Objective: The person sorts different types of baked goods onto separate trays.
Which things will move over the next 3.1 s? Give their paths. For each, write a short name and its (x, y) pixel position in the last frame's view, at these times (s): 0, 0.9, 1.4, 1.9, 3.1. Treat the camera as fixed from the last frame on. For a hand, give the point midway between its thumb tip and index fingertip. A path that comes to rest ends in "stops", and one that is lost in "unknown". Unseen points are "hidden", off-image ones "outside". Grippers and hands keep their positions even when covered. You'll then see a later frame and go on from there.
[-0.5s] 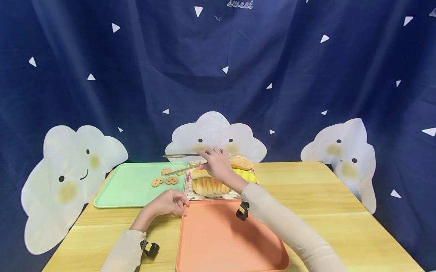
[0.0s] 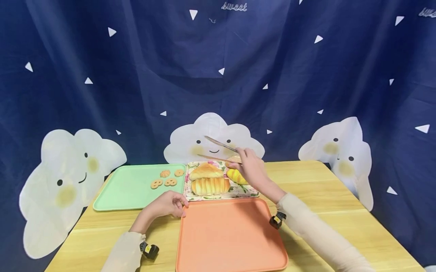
metal tongs: (223, 153) (266, 164) (268, 168) (270, 170) (269, 174)
right hand: (231, 158) (273, 174) (275, 178) (278, 182) (277, 184)

